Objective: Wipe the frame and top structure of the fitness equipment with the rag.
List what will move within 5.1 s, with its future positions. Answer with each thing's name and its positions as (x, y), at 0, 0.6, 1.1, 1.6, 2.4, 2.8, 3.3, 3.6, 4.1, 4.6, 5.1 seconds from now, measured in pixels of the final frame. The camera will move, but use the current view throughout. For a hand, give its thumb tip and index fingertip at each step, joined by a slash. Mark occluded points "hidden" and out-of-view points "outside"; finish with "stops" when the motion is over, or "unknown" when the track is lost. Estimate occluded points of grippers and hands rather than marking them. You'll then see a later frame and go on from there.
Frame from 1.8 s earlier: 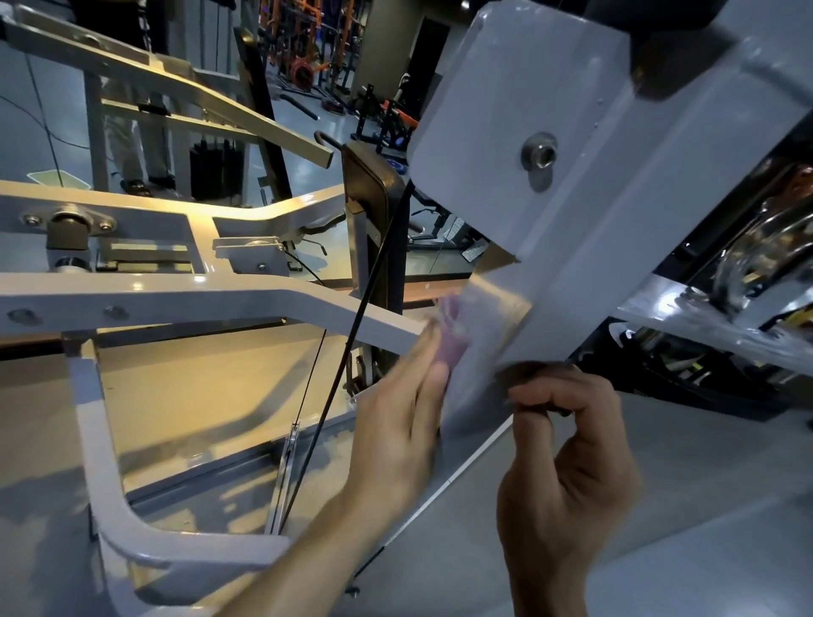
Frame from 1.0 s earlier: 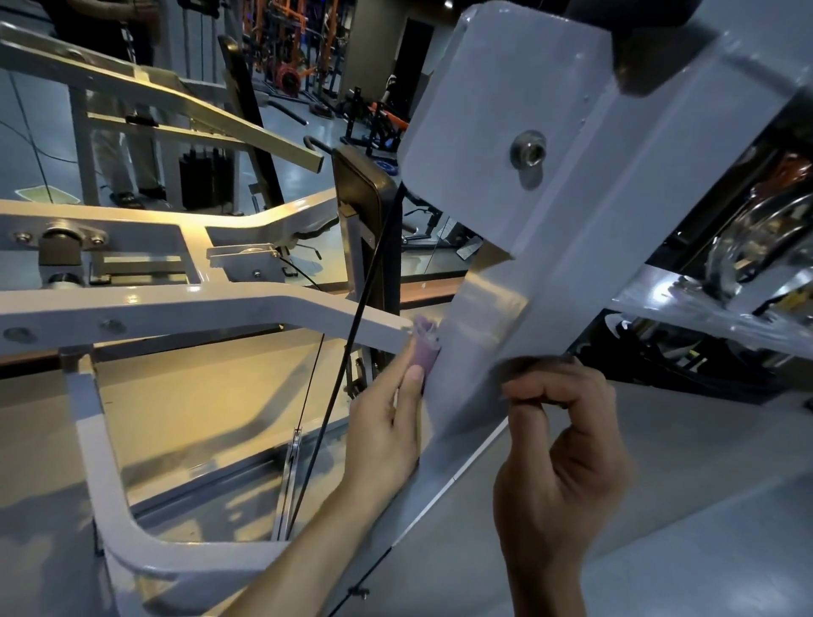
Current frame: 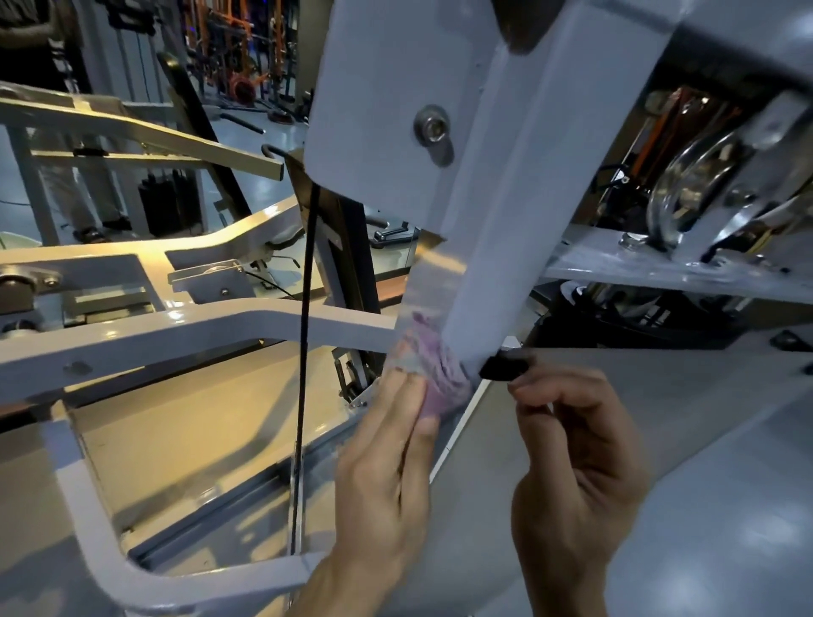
small purple rag: (438, 369) (464, 378) (472, 352) (464, 393) (446, 433) (434, 440) (420, 517) (408, 522) (440, 515) (468, 433) (421, 460)
left hand: (430, 404)/(427, 365) (425, 400)/(452, 345) (433, 377)/(450, 323) (426, 418)/(450, 366) (419, 460)/(439, 412) (417, 483)/(439, 423) (396, 560)/(395, 499) (398, 545)/(406, 502) (431, 524)/(437, 498) (376, 468)/(384, 415) (380, 458)/(395, 416)
right hand: (530, 405)/(524, 404) (547, 435)/(553, 443) (633, 497)/(657, 516) (606, 552)/(636, 576) (506, 492)/(519, 487) (438, 462)/(439, 448) (431, 517)/(418, 533) (422, 522)/(406, 535) (450, 535)/(432, 490) (483, 466)/(486, 444) (427, 455)/(438, 456)

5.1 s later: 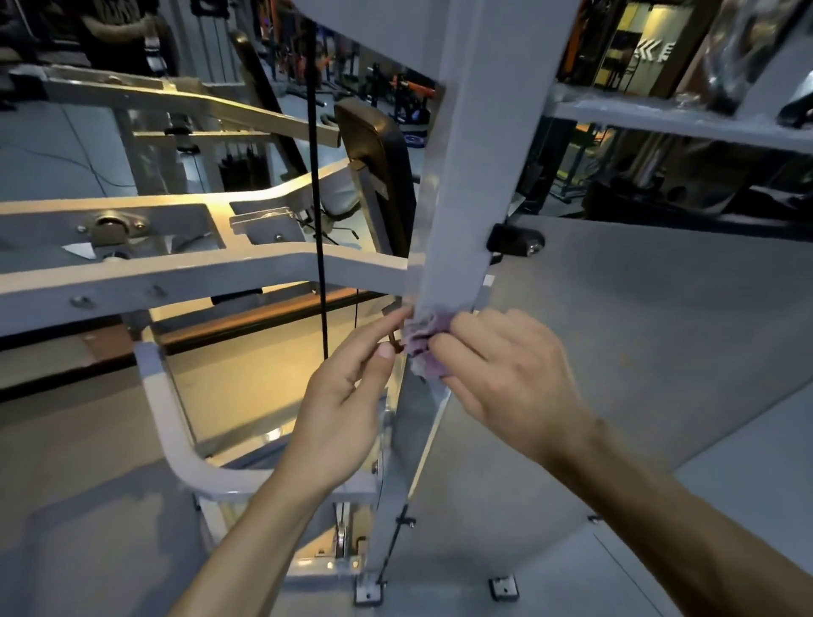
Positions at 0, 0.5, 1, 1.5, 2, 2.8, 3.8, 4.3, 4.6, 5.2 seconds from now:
small purple rag: (428, 343) (429, 334) (453, 272) (422, 348) (429, 313) (415, 315) (397, 359) (392, 394) (391, 382) (398, 395)
left hand: (390, 344)/(408, 309) (383, 354)/(404, 310) (383, 360)/(407, 313) (388, 362)/(406, 312) (375, 374)/(404, 317) (348, 405)/(376, 358) (360, 439)/(380, 392) (363, 438)/(381, 395) stops
right hand: (433, 337)/(446, 343) (444, 322)/(451, 324) (475, 274)/(463, 262) (438, 338)/(434, 337) (442, 304)/(437, 294) (428, 310)/(423, 304) (409, 362)/(400, 349) (417, 404)/(395, 392) (412, 382)/(399, 376) (421, 397)/(401, 388)

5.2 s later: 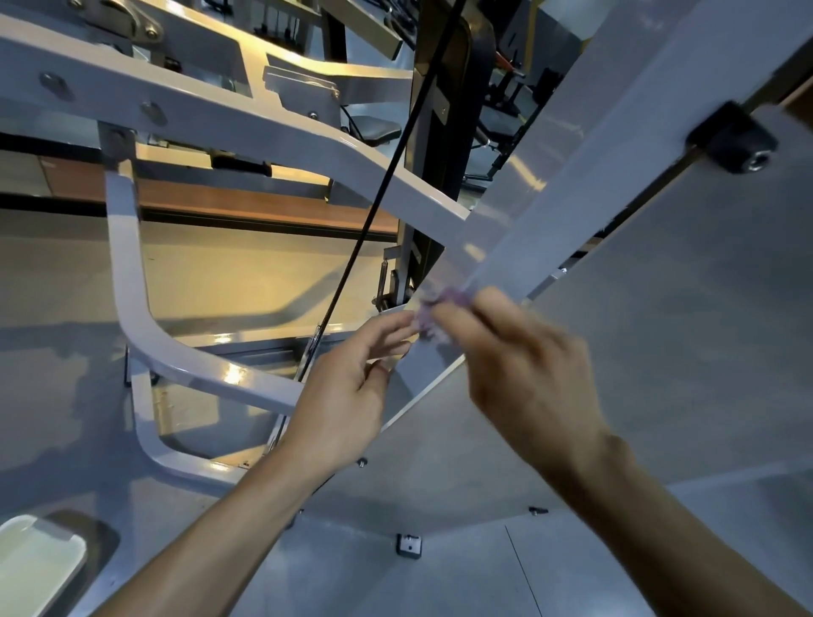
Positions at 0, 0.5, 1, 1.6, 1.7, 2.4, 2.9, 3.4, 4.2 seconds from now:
small purple rag: (442, 314) (515, 244) (542, 218) (437, 324) (402, 309) (465, 183) (511, 138) (538, 141) (494, 191)
left hand: (376, 359)/(418, 314) (375, 362)/(416, 317) (377, 364)/(417, 315) (478, 366)/(470, 360) (438, 332)/(442, 342) (464, 198)/(470, 195) (478, 160)/(501, 140) (498, 161)/(518, 104) (499, 191)/(487, 203)
right hand: (468, 326)/(448, 307) (561, 251)/(526, 238) (582, 217)/(549, 207) (435, 360)/(428, 325) (413, 370)/(397, 323) (536, 253)/(524, 233) (524, 272)/(510, 249) (534, 317)/(528, 285) (518, 335)/(510, 306)

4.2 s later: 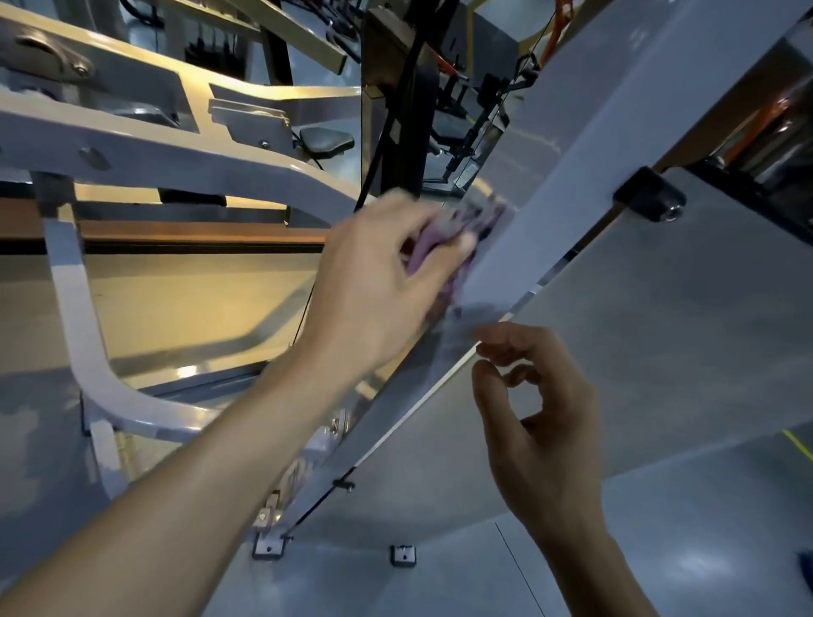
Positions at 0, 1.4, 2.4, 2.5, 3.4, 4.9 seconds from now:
small purple rag: (453, 238) (388, 326) (404, 264) (378, 306) (359, 349) (348, 398)
left hand: (458, 239)/(448, 248) (401, 318)/(393, 330) (409, 266)/(417, 272) (384, 309)/(394, 313) (358, 356)/(366, 360) (346, 408)/(359, 397)
right hand: (488, 370)/(479, 345) (451, 363)/(446, 348) (449, 352)/(491, 285) (447, 350)/(490, 287) (443, 345)/(494, 286) (435, 348)/(491, 283)

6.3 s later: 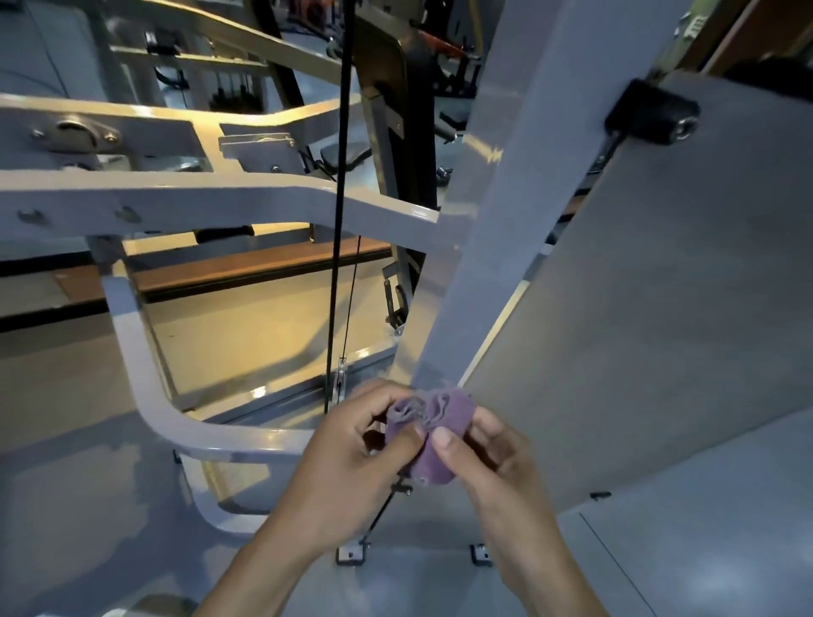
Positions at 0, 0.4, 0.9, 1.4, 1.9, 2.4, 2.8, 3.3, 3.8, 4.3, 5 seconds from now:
small purple rag: (431, 430) (456, 443) (467, 468) (530, 436) (465, 308) (458, 345) (473, 326) (467, 342) (490, 303) (469, 319) (440, 381)
left hand: (423, 424)/(436, 417) (449, 419)/(462, 427) (437, 421)/(454, 441) (481, 392)/(509, 393) (423, 350)/(454, 290) (395, 359)/(432, 298) (386, 366)/(431, 303) (388, 370)/(434, 308) (384, 374)/(433, 321) (399, 373)/(430, 332) (419, 383)/(424, 349)
right hand: (431, 436)/(427, 408) (477, 437)/(447, 425) (488, 459)/(479, 463) (520, 430)/(511, 414) (490, 315)/(471, 273) (488, 334)/(469, 311) (496, 307)/(492, 299) (494, 324)/(484, 323) (537, 292)/(515, 275) (505, 314)/(498, 290) (463, 395)/(459, 354)

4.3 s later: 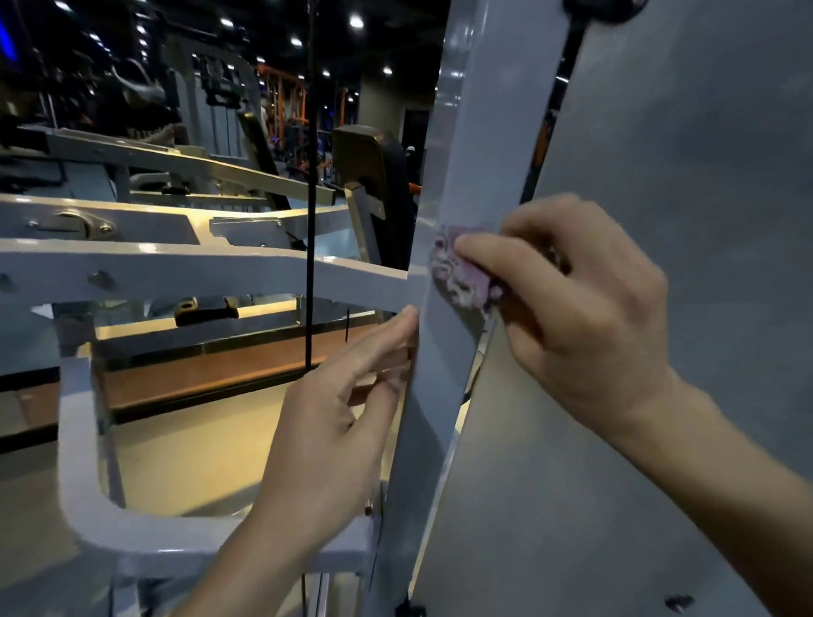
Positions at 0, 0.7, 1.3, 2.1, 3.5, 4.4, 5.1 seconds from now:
small purple rag: (464, 268) (440, 378) (454, 280) (415, 411) (400, 457) (395, 504) (385, 558)
left hand: (389, 376)/(421, 309) (415, 390)/(416, 332) (405, 409)/(411, 366) (400, 440)/(406, 406) (377, 494)/(386, 470) (369, 497)/(387, 478) (370, 500)/(387, 479)
right hand: (504, 241)/(491, 236) (471, 384)/(459, 341) (469, 290)/(464, 273) (433, 419)/(426, 400) (425, 453)/(420, 454) (419, 499)/(409, 489) (404, 552)/(404, 545)

